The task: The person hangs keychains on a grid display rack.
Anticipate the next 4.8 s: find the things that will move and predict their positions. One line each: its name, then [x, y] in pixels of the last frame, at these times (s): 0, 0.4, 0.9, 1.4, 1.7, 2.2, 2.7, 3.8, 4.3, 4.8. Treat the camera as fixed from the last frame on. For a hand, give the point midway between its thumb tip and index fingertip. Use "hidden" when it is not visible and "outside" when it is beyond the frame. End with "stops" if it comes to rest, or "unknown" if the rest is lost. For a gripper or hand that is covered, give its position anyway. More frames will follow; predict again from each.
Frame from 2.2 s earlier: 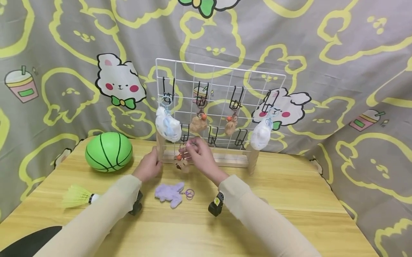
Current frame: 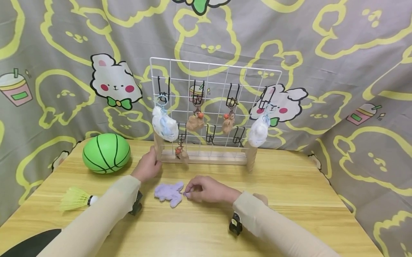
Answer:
purple plush bunny keychain: [170, 193] [170, 193] [182, 190] [202, 176] [213, 173] [211, 162] [211, 160] stops
right hand: [187, 197] [188, 190] [189, 178] [203, 163] [216, 154] [217, 142] [215, 142] [229, 177] [244, 207] [247, 207]

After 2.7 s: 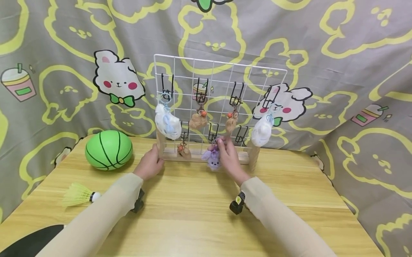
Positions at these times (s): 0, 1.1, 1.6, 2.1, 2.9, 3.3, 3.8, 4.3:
brown plush keychain: [263, 202] [263, 202] [263, 202] [259, 204] [262, 209] [258, 203] [253, 182] [244, 166]
right hand: [218, 141] [232, 176] [246, 206] [249, 207] [251, 192] [251, 182] [252, 160] [250, 144]

